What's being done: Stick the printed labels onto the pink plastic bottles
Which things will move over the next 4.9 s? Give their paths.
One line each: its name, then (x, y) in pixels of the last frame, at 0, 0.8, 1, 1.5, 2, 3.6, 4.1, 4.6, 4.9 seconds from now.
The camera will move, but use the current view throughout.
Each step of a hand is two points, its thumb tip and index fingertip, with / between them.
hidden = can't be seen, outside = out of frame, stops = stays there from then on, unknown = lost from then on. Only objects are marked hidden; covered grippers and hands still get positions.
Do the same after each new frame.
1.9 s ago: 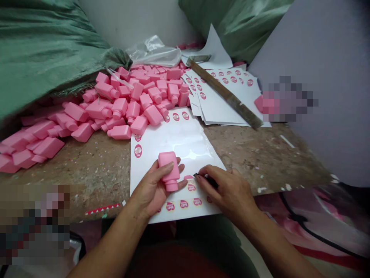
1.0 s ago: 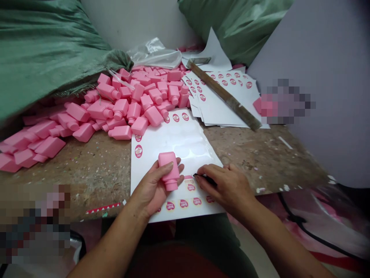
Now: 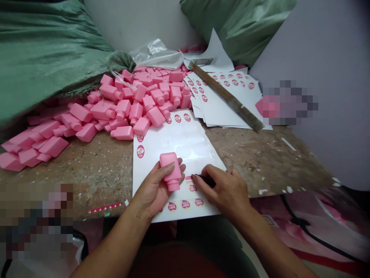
pink plastic bottle: (171, 170) (177, 185) (179, 187) (179, 188) (177, 196) hidden hidden hidden hidden
pink plastic bottle: (54, 147) (54, 147) (54, 147) (54, 147) (54, 147) (51, 150) (115, 159) (189, 168) (185, 169)
black tweezers: (206, 180) (212, 174) (212, 174) (205, 179) (197, 182) hidden (229, 174) (225, 180) (223, 180)
printed pink label: (192, 184) (187, 186) (184, 185) (181, 184) (177, 190) hidden hidden hidden hidden
left hand: (174, 164)/(173, 157) (159, 157)/(179, 158) (162, 159)/(182, 160) (192, 187)/(184, 169) (194, 203)/(181, 174) (40, 167)/(41, 159) unknown
right hand: (195, 174)/(206, 182) (193, 170)/(205, 183) (192, 170)/(200, 182) (194, 174)/(189, 171) (184, 179)/(185, 170) unknown

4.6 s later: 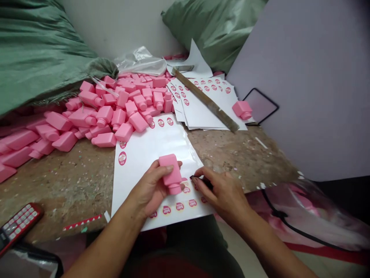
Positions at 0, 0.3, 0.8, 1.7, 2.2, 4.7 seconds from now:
black tweezers: (203, 181) (202, 182) (201, 181) (200, 182) (221, 171) (203, 173)
printed pink label: (186, 186) (186, 186) (186, 186) (184, 186) (206, 178) hidden
left hand: (175, 166)/(174, 160) (171, 166)/(171, 160) (169, 167)/(170, 161) (167, 165)/(168, 159) (168, 165)/(168, 161) (109, 146)/(97, 127)
right hand: (196, 178)/(196, 180) (195, 179)/(195, 182) (192, 179)/(193, 184) (192, 178)/(194, 184) (211, 168)/(219, 178) (203, 169)/(203, 177)

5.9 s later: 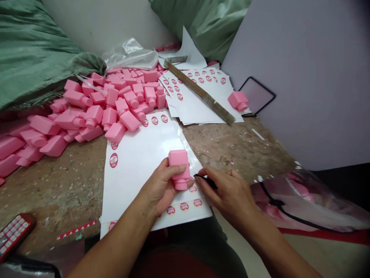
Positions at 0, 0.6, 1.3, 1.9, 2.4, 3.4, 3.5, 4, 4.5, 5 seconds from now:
pink plastic bottle: (180, 168) (178, 168) (177, 167) (177, 167) (173, 164) (171, 164) (171, 164) (171, 164) (169, 162) (179, 186)
black tweezers: (208, 181) (206, 180) (207, 178) (206, 178) (208, 178) (208, 188) (208, 191) (226, 185) (231, 179) (227, 173)
printed pink label: (192, 186) (192, 186) (192, 186) (192, 186) (192, 186) (192, 186) (192, 186) (192, 186) (204, 183) (196, 185)
left hand: (185, 165)/(183, 157) (184, 166)/(182, 158) (184, 164)/(181, 158) (184, 165)/(181, 158) (177, 162)/(176, 154) (174, 161)/(174, 153) (175, 162)/(174, 154) (174, 160)/(174, 153) (172, 159)/(173, 153) (183, 173)/(185, 166)
right hand: (199, 176)/(200, 180) (199, 175)/(200, 181) (200, 174)/(199, 176) (198, 175)/(198, 180) (200, 175)/(198, 175) (197, 187)/(193, 172) (196, 191)/(190, 173) (206, 187)/(200, 178) (212, 178)/(213, 181) (204, 175)/(204, 179)

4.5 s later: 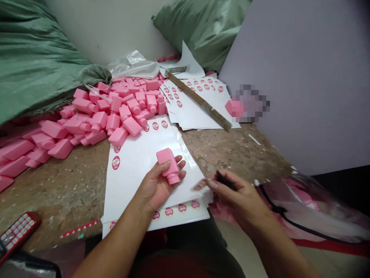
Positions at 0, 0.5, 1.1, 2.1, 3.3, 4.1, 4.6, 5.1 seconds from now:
pink plastic bottle: (168, 165) (176, 186) (160, 199) (158, 198) outside hidden hidden hidden
pink plastic bottle: hidden outside outside outside outside (33, 200) (70, 214) (100, 202)
black tweezers: (225, 181) (219, 174) (181, 184) (177, 182) hidden (218, 187) (178, 204) (205, 179)
white label backing sheet: (151, 161) (151, 161) (151, 161) (151, 161) (151, 161) (151, 161) (149, 163) (144, 156)
printed pink label: (200, 185) (192, 185) (162, 199) (162, 195) hidden hidden hidden hidden
left hand: (171, 163)/(172, 156) (180, 174)/(182, 168) (144, 177)/(157, 176) (151, 180)/(158, 176) outside unknown
right hand: (207, 180)/(209, 184) (198, 176)/(200, 181) (166, 188)/(167, 171) (164, 183)/(163, 167) unknown

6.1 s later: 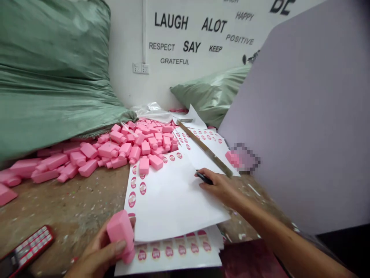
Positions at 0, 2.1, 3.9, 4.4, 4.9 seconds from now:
pink plastic bottle: hidden (122, 222) (173, 210) (149, 158) (177, 156)
black tweezers: (204, 178) (197, 184) (266, 173) (231, 171) (251, 156)
white label backing sheet: (175, 197) (166, 198) (216, 210) (172, 158) (203, 164)
long flat brown bar: (205, 148) (205, 148) (205, 148) (207, 146) (217, 139)
right hand: (202, 185)/(196, 178) (191, 183)/(192, 186) (253, 169)/(250, 173) (223, 168)/(223, 165) (244, 154)/(244, 160)

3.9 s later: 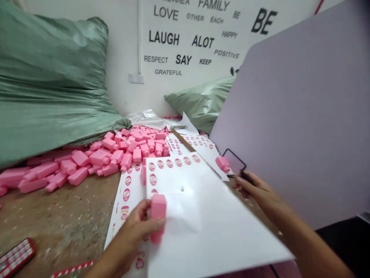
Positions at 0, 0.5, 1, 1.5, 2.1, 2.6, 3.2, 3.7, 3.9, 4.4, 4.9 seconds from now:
pink plastic bottle: (158, 217) (144, 164) (170, 162) (187, 151) (139, 197) (128, 220) (142, 220) (145, 217) (143, 216) (142, 216) (150, 226)
black tweezers: (247, 178) (220, 176) (238, 162) (237, 157) (210, 202) (173, 230) (172, 228) (171, 229) (173, 228) (177, 226) (176, 220)
white label backing sheet: (199, 216) (157, 166) (190, 170) (202, 156) (195, 158) stops
long flat brown bar: (188, 145) (199, 152) (207, 145) (206, 143) (200, 156) stops
left hand: (166, 219)/(164, 206) (156, 168)/(144, 152) (180, 163)/(171, 156) (190, 148)/(187, 150) (148, 195)/(142, 187) (133, 213)/(134, 207) (144, 213)/(144, 207) (146, 210)/(145, 204) (143, 209)/(144, 204) (142, 207)/(144, 203) (141, 204)/(152, 207)
right hand: (235, 175)/(234, 178) (213, 173)/(213, 170) (231, 160)/(232, 165) (232, 157)/(227, 158) (206, 200)/(201, 197) (168, 226)/(166, 224) (167, 222)/(166, 224) (167, 224)/(167, 227) (168, 224)/(168, 226) (163, 222)/(172, 232) (160, 215)/(167, 226)

